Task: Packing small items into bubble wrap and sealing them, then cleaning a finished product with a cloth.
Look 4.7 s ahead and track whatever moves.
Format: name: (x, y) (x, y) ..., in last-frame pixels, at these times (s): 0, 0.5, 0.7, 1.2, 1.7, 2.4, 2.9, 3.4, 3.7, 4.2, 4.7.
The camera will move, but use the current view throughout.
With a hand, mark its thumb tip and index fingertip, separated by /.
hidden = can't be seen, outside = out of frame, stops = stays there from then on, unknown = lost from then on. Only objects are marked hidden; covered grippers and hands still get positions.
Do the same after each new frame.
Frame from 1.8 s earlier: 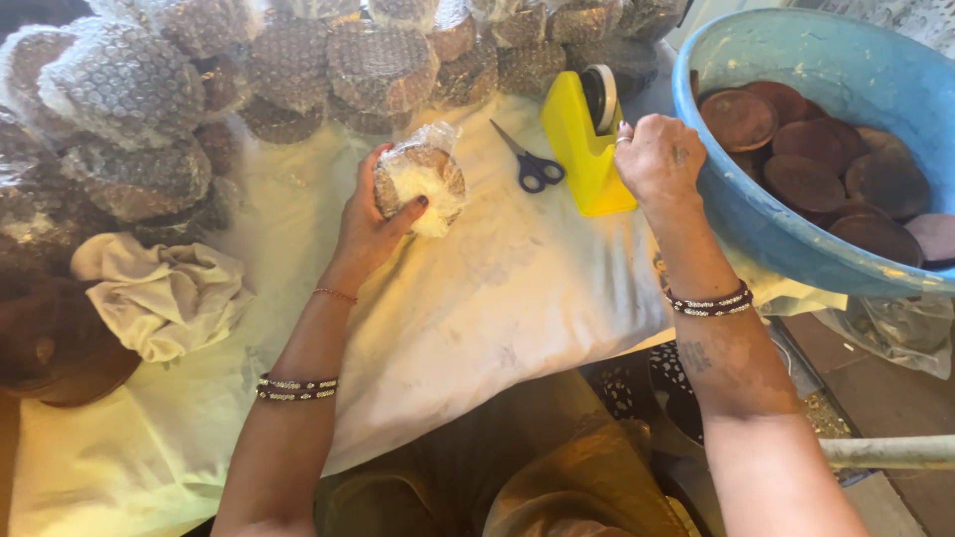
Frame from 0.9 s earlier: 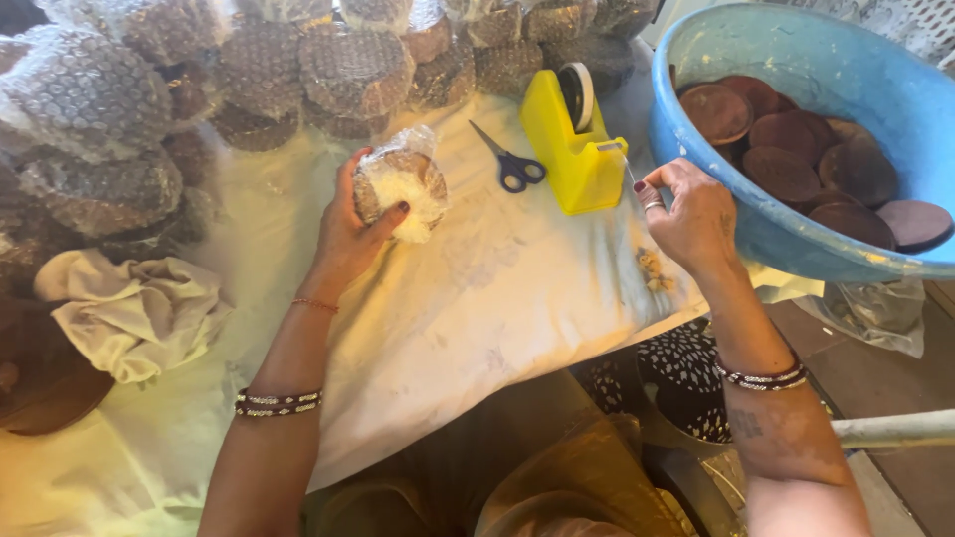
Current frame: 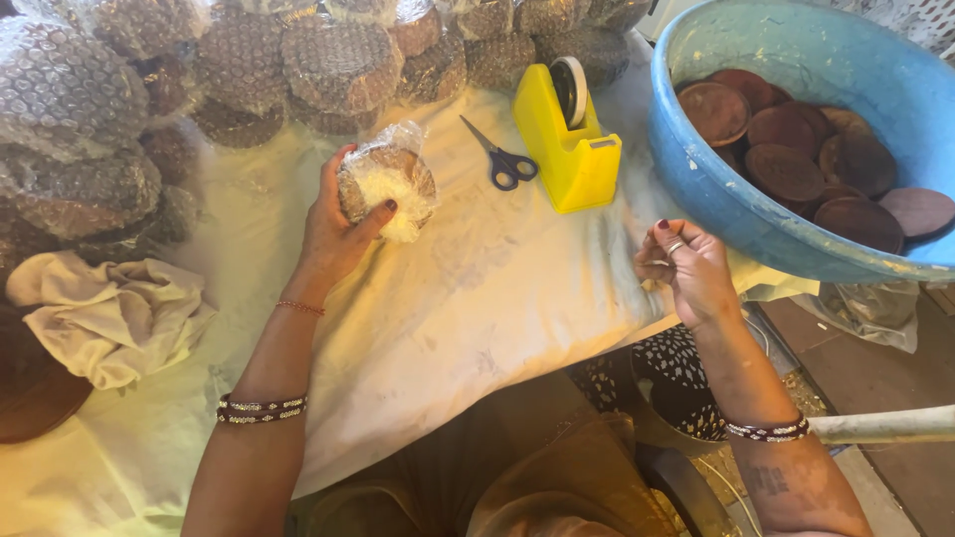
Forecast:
strip of clear tape: (645, 200) (649, 177) (634, 208) (633, 236) (637, 248) (642, 237) (600, 155) (613, 159) (613, 161) stops
right hand: (663, 226)/(655, 237) (676, 198)/(664, 213) (652, 236)/(642, 247) (644, 269)/(642, 279) (650, 280)/(645, 272) (655, 261)/(650, 252) (596, 161)/(600, 172) (611, 170)/(611, 182) (615, 173)/(609, 184) (616, 170)/(614, 184) (625, 172)/(628, 187)

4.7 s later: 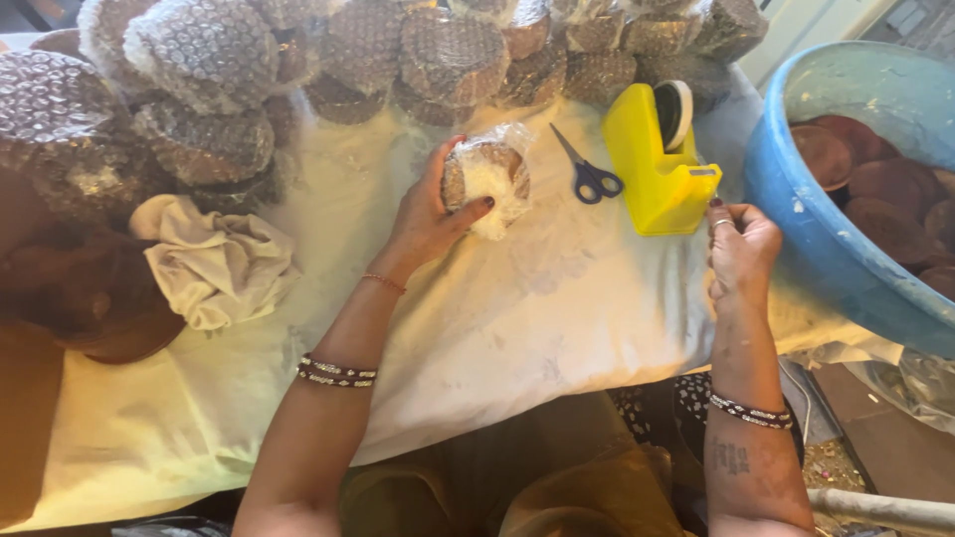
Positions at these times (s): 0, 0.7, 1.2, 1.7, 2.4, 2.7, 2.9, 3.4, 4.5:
strip of clear tape: (710, 189) (718, 204) (495, 196) (489, 199) (491, 197) (482, 195) (484, 194) (500, 196) (507, 191)
left hand: (491, 203)/(461, 136) (494, 204)/(463, 135) (493, 207)/(462, 138) (497, 212)/(462, 137) (502, 216)/(471, 140) (506, 224)/(477, 141) (508, 231)/(478, 142) (497, 201)/(476, 138) (481, 193)/(457, 138)
right hand: (714, 200)/(714, 216) (723, 213)/(721, 226) (500, 198)/(507, 208) (494, 202)/(509, 213) (492, 197)/(505, 205) (486, 197)/(506, 208) (486, 198)/(511, 207) (510, 196)/(513, 205) (527, 194)/(537, 204)

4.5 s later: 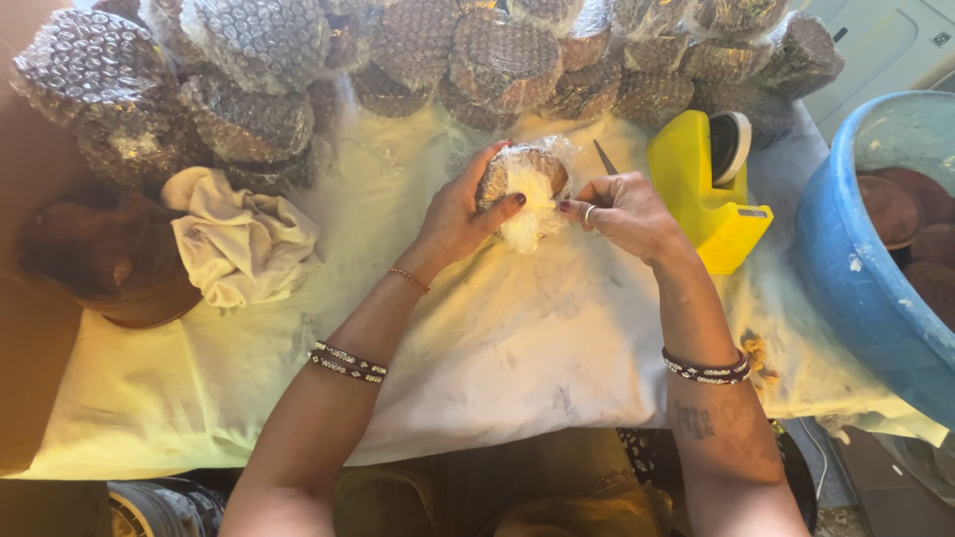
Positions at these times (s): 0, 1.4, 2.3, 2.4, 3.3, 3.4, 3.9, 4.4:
bubble-wrapped round clay item: (524, 192) (514, 187) (509, 186) (507, 185) (492, 182) (491, 184) (483, 191) (490, 205)
strip of clear tape: (546, 203) (545, 199) (543, 194) (543, 192) (550, 185) (551, 184) (545, 180) (539, 181)
left hand: (520, 201)/(504, 143) (511, 193)/(491, 139) (504, 189)/(484, 139) (501, 188)/(482, 140) (486, 179)/(465, 147) (485, 178)/(463, 146) (476, 181)/(435, 137) (465, 169)/(457, 171)
right hand: (566, 208)/(575, 220) (575, 208)/(584, 218) (557, 197)/(560, 203) (562, 195)/(562, 200) (570, 187)/(570, 197) (572, 189)/(572, 198) (562, 179)/(563, 192) (555, 183)/(556, 193)

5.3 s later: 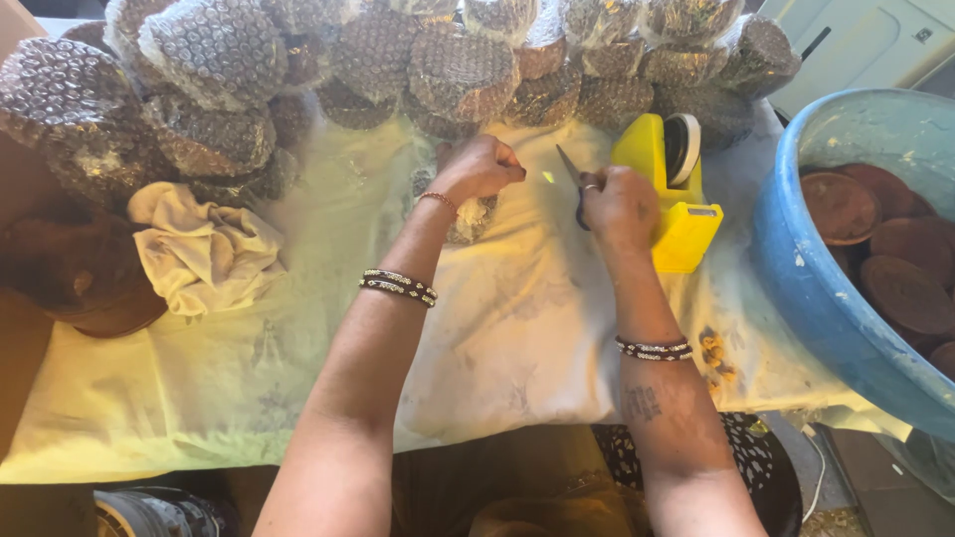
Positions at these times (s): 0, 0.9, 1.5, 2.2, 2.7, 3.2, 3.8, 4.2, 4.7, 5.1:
blue-handled scissors: (579, 183) (577, 222) (550, 262) (531, 243) (549, 232) (562, 250) stops
strip of clear tape: (543, 176) (539, 168) (541, 171) (545, 171) (544, 160) (536, 158) (483, 112) (507, 155) (499, 168) (483, 168)
left hand: (523, 177)/(517, 178) (521, 172)/(517, 173) (523, 174)/(518, 175) (522, 174)/(517, 175) (524, 163)/(514, 165) (521, 160)/(511, 160) (467, 100)/(472, 102) (496, 153)/(499, 154) (498, 153)/(501, 156) (484, 145)/(487, 147)
right hand: (583, 176)/(594, 185) (580, 241)/(584, 240) (563, 279)/(557, 277) (538, 251)/(527, 255) (563, 251)/(574, 223) (557, 169)/(565, 153) (538, 183)/(539, 178) (522, 175)/(531, 145) (514, 192)/(518, 189) (477, 204)/(481, 202)

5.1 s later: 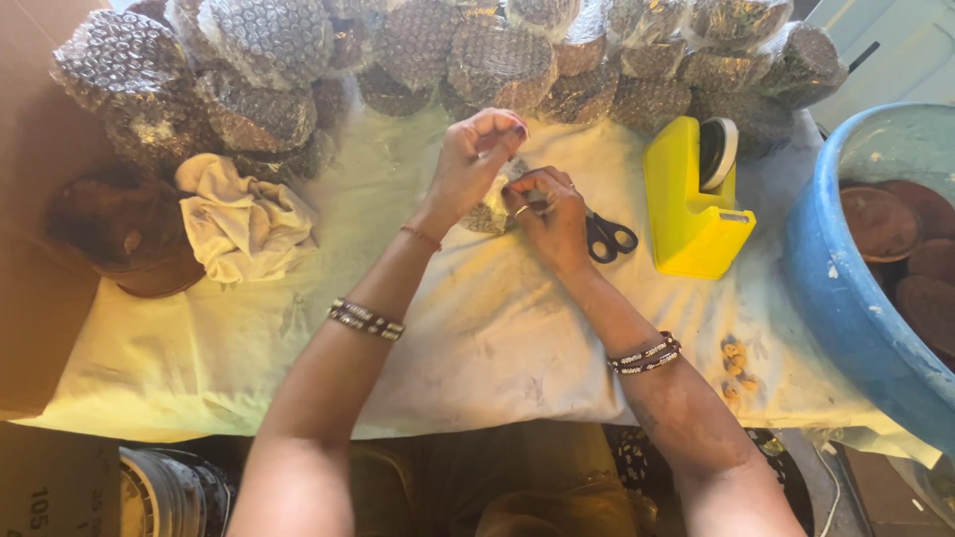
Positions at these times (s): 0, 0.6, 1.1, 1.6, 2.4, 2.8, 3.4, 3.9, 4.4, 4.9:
strip of clear tape: (518, 157) (531, 168) (511, 178) (512, 173) (518, 169) (512, 166) (492, 188) stops
left hand: (521, 133)/(523, 136) (516, 188)/(517, 196) (507, 179)/(509, 194) (499, 172)/(505, 179) (503, 175)/(510, 178) (497, 175)/(502, 181) (477, 200)/(474, 200) (483, 189)/(477, 206) (486, 195)/(474, 204) (482, 195)/(446, 201)
right hand: (509, 192)/(513, 190) (550, 141)/(536, 146) (525, 198)/(507, 178) (533, 175)/(535, 161) (536, 160)/(536, 142) (527, 158)/(536, 143) (502, 173)/(517, 153) (502, 167)/(524, 158) (502, 175)/(531, 163) (507, 171)/(533, 162)

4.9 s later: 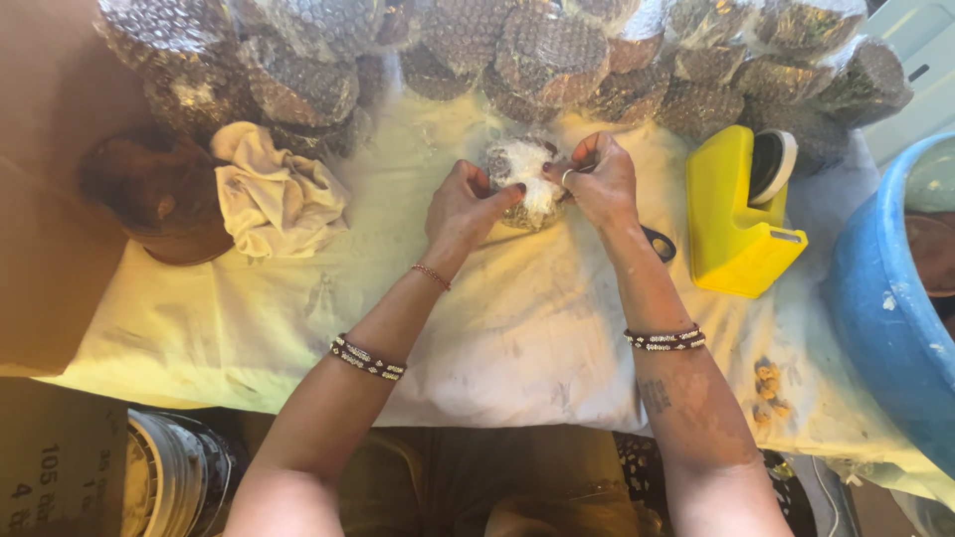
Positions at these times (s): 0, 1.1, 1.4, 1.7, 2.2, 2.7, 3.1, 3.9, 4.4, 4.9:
bubble-wrapped round clay item: (524, 182) (524, 182) (524, 182) (524, 182) (524, 182) (541, 188) (531, 177) (536, 159) (517, 191) (512, 195)
left hand: (521, 190)/(484, 193) (551, 222)/(550, 185) (551, 220)/(549, 184) (552, 222)/(549, 186) (566, 255)/(552, 169) (553, 233)/(531, 159) (530, 194)/(496, 137) (463, 149)/(488, 166) (504, 172)/(486, 132) (498, 183)/(495, 138)

